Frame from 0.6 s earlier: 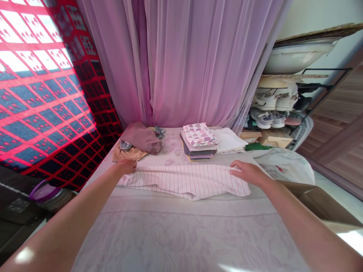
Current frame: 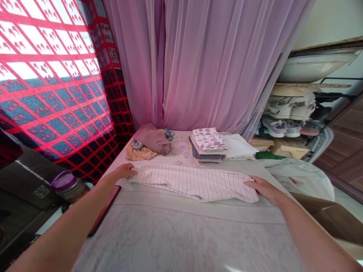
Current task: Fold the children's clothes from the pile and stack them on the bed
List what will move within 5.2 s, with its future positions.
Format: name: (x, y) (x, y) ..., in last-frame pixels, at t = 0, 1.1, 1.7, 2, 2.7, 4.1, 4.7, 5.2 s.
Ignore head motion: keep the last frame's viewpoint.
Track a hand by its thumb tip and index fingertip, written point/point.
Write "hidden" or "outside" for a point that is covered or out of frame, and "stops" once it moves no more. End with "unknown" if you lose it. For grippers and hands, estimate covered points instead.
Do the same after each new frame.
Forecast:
pink and white striped pants: (190, 182) (195, 195) (198, 198) (193, 197) (192, 192) (191, 194) stops
left hand: (137, 172)/(134, 173) (134, 178)/(132, 176) (133, 191)/(128, 195) (132, 189)/(129, 193) (206, 218)/(210, 214) (227, 232)/(228, 219) (228, 226)/(231, 218) (228, 226)/(231, 218)
right hand: (242, 182)/(240, 179) (258, 179)/(256, 177) (226, 219)/(224, 217) (226, 218)/(224, 220) (234, 219)/(229, 214) (262, 218)/(254, 210) (261, 189)/(261, 191) (260, 188)/(258, 180)

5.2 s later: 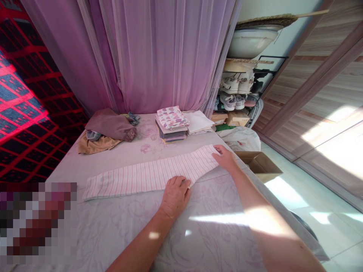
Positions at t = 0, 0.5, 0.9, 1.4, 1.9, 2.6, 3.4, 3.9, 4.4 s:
left hand: (189, 189)/(192, 183) (188, 189)/(191, 181) (188, 189)/(191, 181) (188, 189)/(191, 181) (188, 189)/(191, 181) (188, 189)/(191, 181) (188, 189)/(191, 181) (188, 189)/(191, 182) (184, 184)/(187, 183)

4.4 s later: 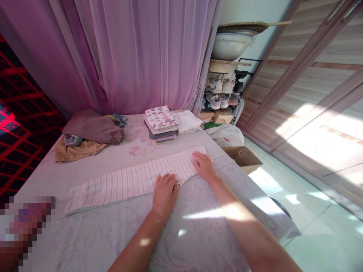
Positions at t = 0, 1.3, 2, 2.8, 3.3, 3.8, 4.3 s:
left hand: (177, 184)/(180, 183) (180, 189)/(183, 184) (191, 183)/(194, 176) (190, 180)/(193, 172) (197, 179)/(196, 171) (204, 181)/(203, 169) (204, 182)/(203, 170)
right hand: (194, 161)/(191, 155) (194, 174)/(191, 176) (211, 160)/(211, 160) (209, 157)/(210, 155) (211, 157)/(211, 153) (209, 159)/(211, 155) (208, 158)/(203, 157)

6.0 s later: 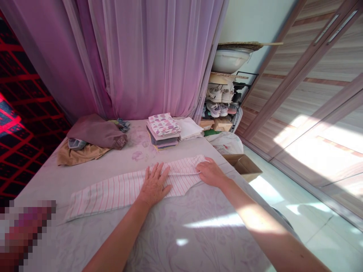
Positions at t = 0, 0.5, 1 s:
left hand: (169, 184)/(169, 168) (169, 185)/(173, 183) (168, 186)/(173, 182)
right hand: (203, 173)/(199, 175) (187, 161)/(185, 156) (185, 157)/(182, 157)

